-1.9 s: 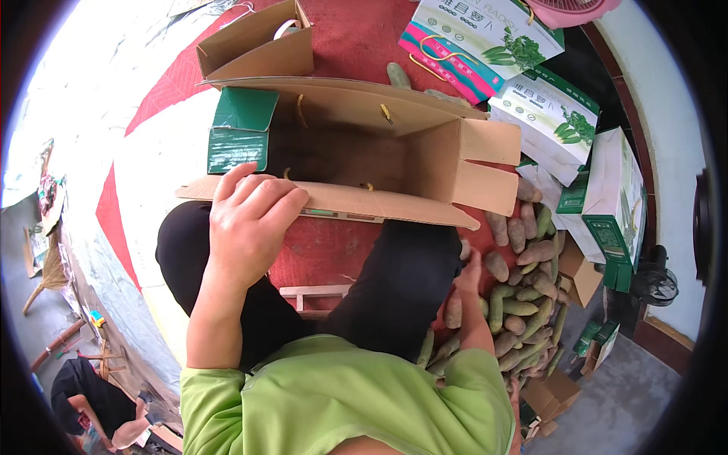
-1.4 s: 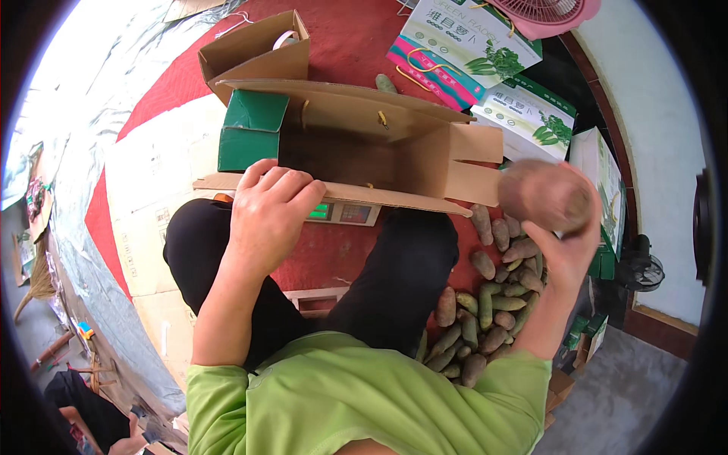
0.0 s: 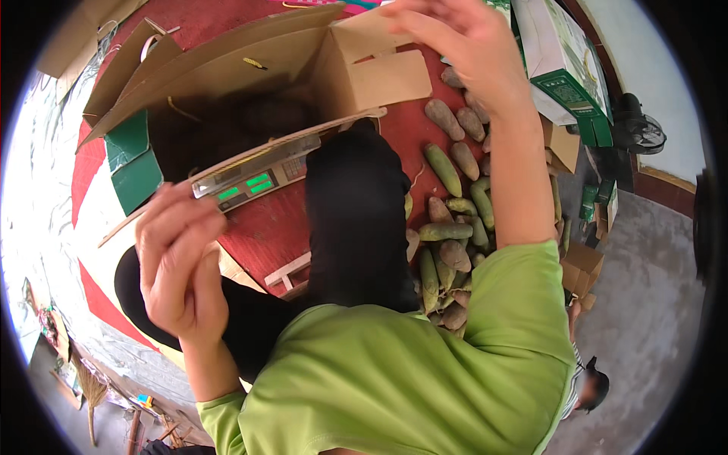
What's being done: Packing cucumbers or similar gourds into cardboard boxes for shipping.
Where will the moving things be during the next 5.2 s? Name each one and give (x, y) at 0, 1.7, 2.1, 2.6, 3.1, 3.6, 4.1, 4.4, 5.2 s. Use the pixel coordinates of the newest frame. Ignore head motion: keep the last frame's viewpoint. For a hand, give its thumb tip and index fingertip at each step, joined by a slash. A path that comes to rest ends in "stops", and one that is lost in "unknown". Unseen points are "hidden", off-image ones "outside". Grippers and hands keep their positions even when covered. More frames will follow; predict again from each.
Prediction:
green and white cardboard gift box: (245, 114) (245, 114) (227, 124) (212, 132) (213, 134) (248, 120) (243, 116) (234, 118) (221, 119)
green radish with thin root: hidden hidden (535, 112) (256, 98) (240, 131) stops
long green radish with thin root: (446, 232) (446, 232) (446, 232) (446, 232) (446, 232) (446, 232) (446, 232) (447, 230) (519, 91)
left hand: (217, 237)/(216, 219) (169, 231)/(148, 185) (188, 228)/(184, 208) (198, 231)/(191, 207) (192, 221)/(189, 203) (180, 204)/(180, 183) (205, 208)/(192, 195) (217, 211)/(198, 200) (216, 205)/(201, 193)
right hand: (403, 21)/outside (421, 182)/(424, 169) (549, 127)/(583, 110) (229, 122)/(193, 79) (335, 53)/(317, 26) (426, 183)/(428, 174) (424, 227)/(424, 220) (429, 223)/(428, 218) (506, 115)/(548, 71)

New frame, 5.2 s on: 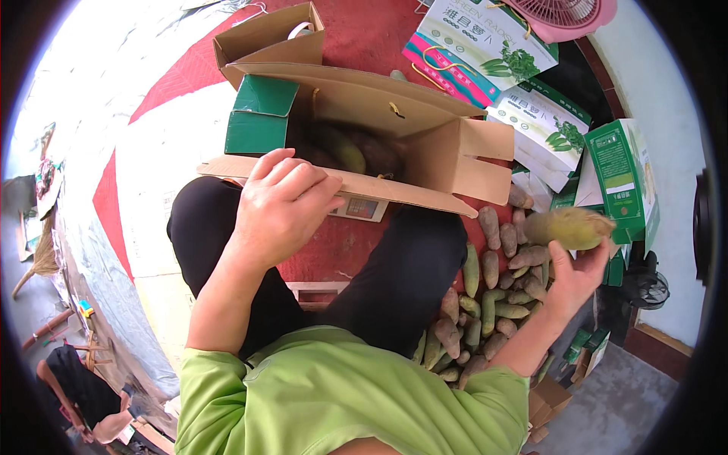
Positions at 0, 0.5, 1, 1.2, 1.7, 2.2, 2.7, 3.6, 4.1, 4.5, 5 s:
long green radish with thin root: (566, 227) (385, 120) (374, 139) stops
thick brown muddy radish: hidden hidden hidden hidden hidden hidden hidden (510, 148) (355, 144) (334, 142) (307, 139)
left hand: (333, 199)/(334, 183) (327, 198)/(334, 178) (346, 229)/(358, 218) (430, 368)/(429, 365) outside outside outside (356, 248)/(359, 209) (265, 194)/(266, 175) (271, 192)/(269, 172) (252, 162)/(249, 151)
right hand: (549, 242)/(590, 220) (421, 140)/(433, 87) (492, 244)/(499, 230) (428, 281)/(433, 273) (418, 316)/(422, 309) (441, 344)/(457, 321) (456, 316)/(477, 297) (508, 194)/(541, 120) (373, 164)/(370, 118) (337, 139)/(339, 97) (547, 192)/(551, 179)

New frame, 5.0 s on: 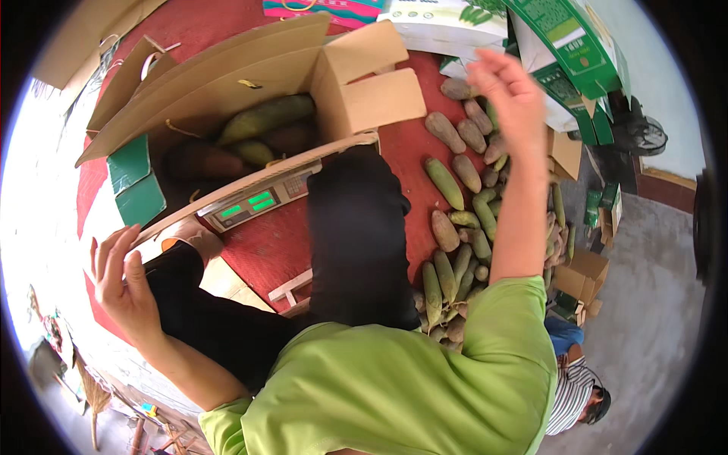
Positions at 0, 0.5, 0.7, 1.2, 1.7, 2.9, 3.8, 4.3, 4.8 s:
green and white cardboard gift box: (250, 131) (250, 129) (247, 132) (243, 138) (236, 146) (233, 128) stops
smooth green radish: (444, 182) (444, 182) (441, 177) (446, 166) (453, 152) (252, 138) stops
left hand: (135, 243)/(132, 232) (116, 245)/(123, 234) (122, 240)/(129, 239) (128, 235)/(135, 240) (137, 234)/(137, 244) (132, 223)/(130, 225) (116, 223)/(119, 212) (97, 230)/(108, 215) (90, 230)/(99, 214)
right hand: (476, 73)/(475, 55) (445, 184)/(456, 166) (442, 192)/(455, 171) (433, 209)/(436, 183) (449, 162)/(463, 142) (375, 52)/(370, 19) (378, 226)/(379, 221) (377, 239)/(378, 236) (450, 246)/(456, 242)

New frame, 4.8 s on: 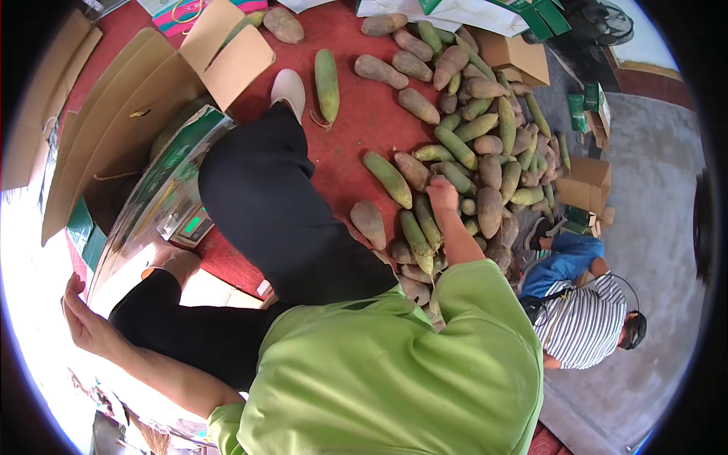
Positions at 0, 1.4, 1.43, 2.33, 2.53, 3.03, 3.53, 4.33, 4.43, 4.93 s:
green and white cardboard gift box: (142, 154) (142, 154) (142, 154) (142, 154) (142, 154) (139, 152) (145, 138) (66, 293) (75, 333) (202, 402)
green radish: (428, 222) (125, 78) (83, 123) (93, 215) (93, 215) (93, 215) hidden hidden hidden hidden
left hand: (67, 291)/(72, 275) (77, 287)/(81, 279) (78, 289)/(82, 280) (77, 286)/(77, 283) (84, 276)/(78, 274) (128, 251)/(120, 239) (133, 210)/(136, 210) (93, 387)/(92, 382) (110, 418)/(109, 416) outside
right hand: (427, 188)/(433, 182) (299, 63)/outside (259, 66)/outside outside (207, 1)/outside (135, 57)/(122, 45) (157, 37)/(157, 26) unknown

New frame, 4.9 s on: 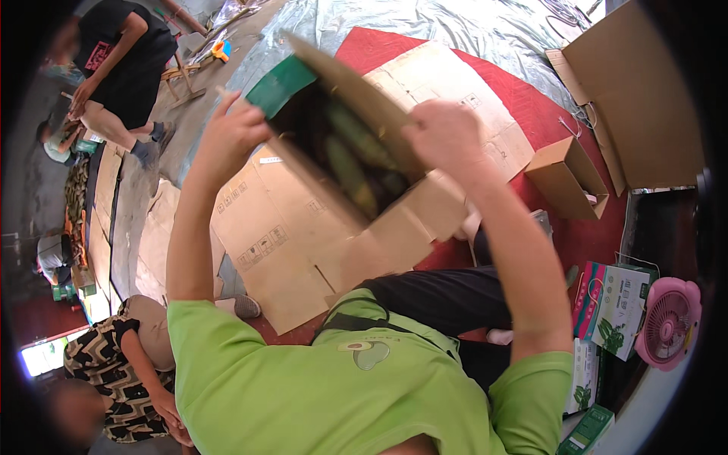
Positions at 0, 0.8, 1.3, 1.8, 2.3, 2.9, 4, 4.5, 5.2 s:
green and white cardboard gift box: (347, 154) (277, 227) (282, 205) (282, 205) hidden hidden hidden hidden hidden
green and white cardboard gift box: (588, 432) (588, 432) (588, 432) (588, 432) (588, 432) (587, 443) (601, 413) (621, 299) (579, 298)
left hand: (257, 138)/(258, 139) (285, 182)/(292, 175) (372, 245)/(375, 229) (303, 251)/(316, 235) (374, 223)/(382, 214) (577, 269)/(586, 270) (568, 288)/(574, 291) (578, 256)/(598, 250) (570, 271)/(569, 275)
right hand: (414, 128)/(420, 127) (427, 189)/(426, 187) (597, 269)/(595, 264) (572, 352)/(570, 351) (545, 389)/(546, 388) (573, 436)/(565, 445) (601, 441)/(606, 432) (593, 358)/(597, 351) (550, 345)/(553, 334)

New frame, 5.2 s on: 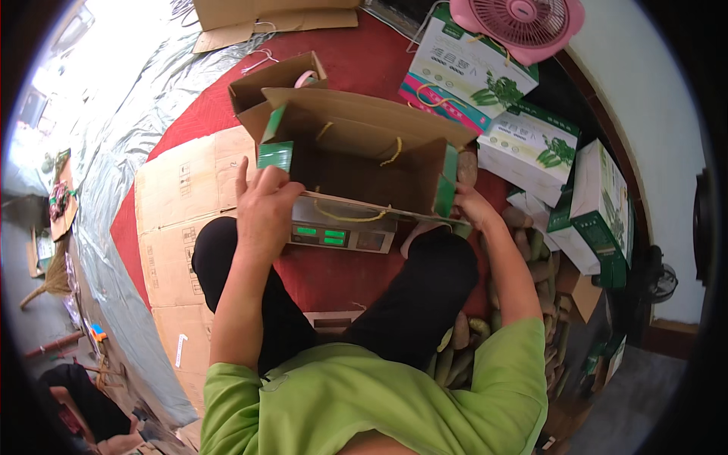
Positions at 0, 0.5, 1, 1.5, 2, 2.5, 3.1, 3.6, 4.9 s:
green and white cardboard gift box: (362, 165) (364, 167) (364, 173) (375, 166) (368, 166) (355, 167) (337, 165) (339, 170) (371, 169)
plump brown muddy radish: hidden hidden (442, 227) (442, 227) (472, 237) (486, 229) (400, 144) hidden (387, 184)
left hand: (290, 193)/(298, 191) (286, 203)/(295, 192) (279, 204)/(284, 196) (281, 202)/(288, 194) (283, 210)/(291, 200) (288, 211)/(295, 203) (291, 209)/(298, 204) (292, 219)/(298, 216) (275, 218)/(285, 203)
right hand: (444, 199)/(436, 187) (442, 199)/(440, 193) (411, 298)/(411, 294) (439, 285)/(442, 284) (456, 247)/(452, 239) (481, 230)/(494, 220) (404, 174)/(400, 112) (372, 212)/(358, 189) (445, 243)/(444, 234)

